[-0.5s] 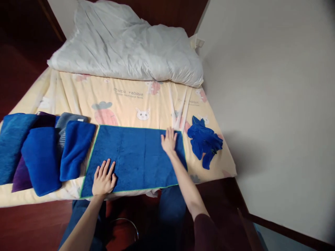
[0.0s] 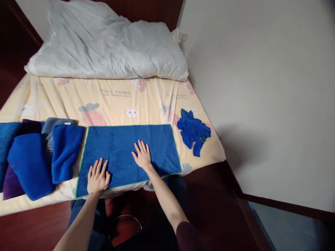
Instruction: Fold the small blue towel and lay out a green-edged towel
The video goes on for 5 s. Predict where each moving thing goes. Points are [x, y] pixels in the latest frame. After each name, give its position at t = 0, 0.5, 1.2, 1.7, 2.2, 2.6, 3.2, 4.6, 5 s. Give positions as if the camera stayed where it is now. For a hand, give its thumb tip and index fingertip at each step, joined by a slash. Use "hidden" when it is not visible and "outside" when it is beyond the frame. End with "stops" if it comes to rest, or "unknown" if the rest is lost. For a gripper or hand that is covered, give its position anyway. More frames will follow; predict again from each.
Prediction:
blue towel with green edging: [131, 155] [130, 155] [130, 155] [130, 155] [131, 155] [132, 154] [132, 155] [140, 154] [139, 153]
right hand: [133, 152]/[135, 143] [166, 150]/[169, 142] [126, 165]/[129, 152] [164, 161]/[165, 152] [163, 157]/[167, 149] [125, 156]/[127, 146] [164, 148]/[168, 141] [163, 157]/[165, 149] [163, 157]/[164, 149]

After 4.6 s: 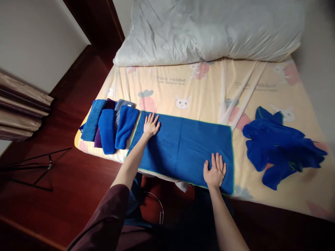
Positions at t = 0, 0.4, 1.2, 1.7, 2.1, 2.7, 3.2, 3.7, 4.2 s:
blue towel with green edging: [181, 148] [180, 147] [177, 146] [174, 149] [174, 149] [174, 149] [174, 149] [177, 149] [177, 148]
left hand: [160, 123]/[158, 115] [152, 118]/[151, 111] [141, 147]/[141, 137] [126, 168]/[128, 157] [120, 181]/[122, 173] [127, 193]/[126, 181] [127, 194]/[127, 182] [140, 170]/[145, 165] [181, 121]/[183, 117]
right hand: [208, 162]/[213, 153] [207, 162]/[212, 153] [207, 161]/[212, 152] [220, 179]/[230, 174] [214, 195]/[224, 188] [173, 189]/[174, 183] [169, 191]/[173, 179] [165, 189]/[172, 176] [167, 182]/[173, 172]

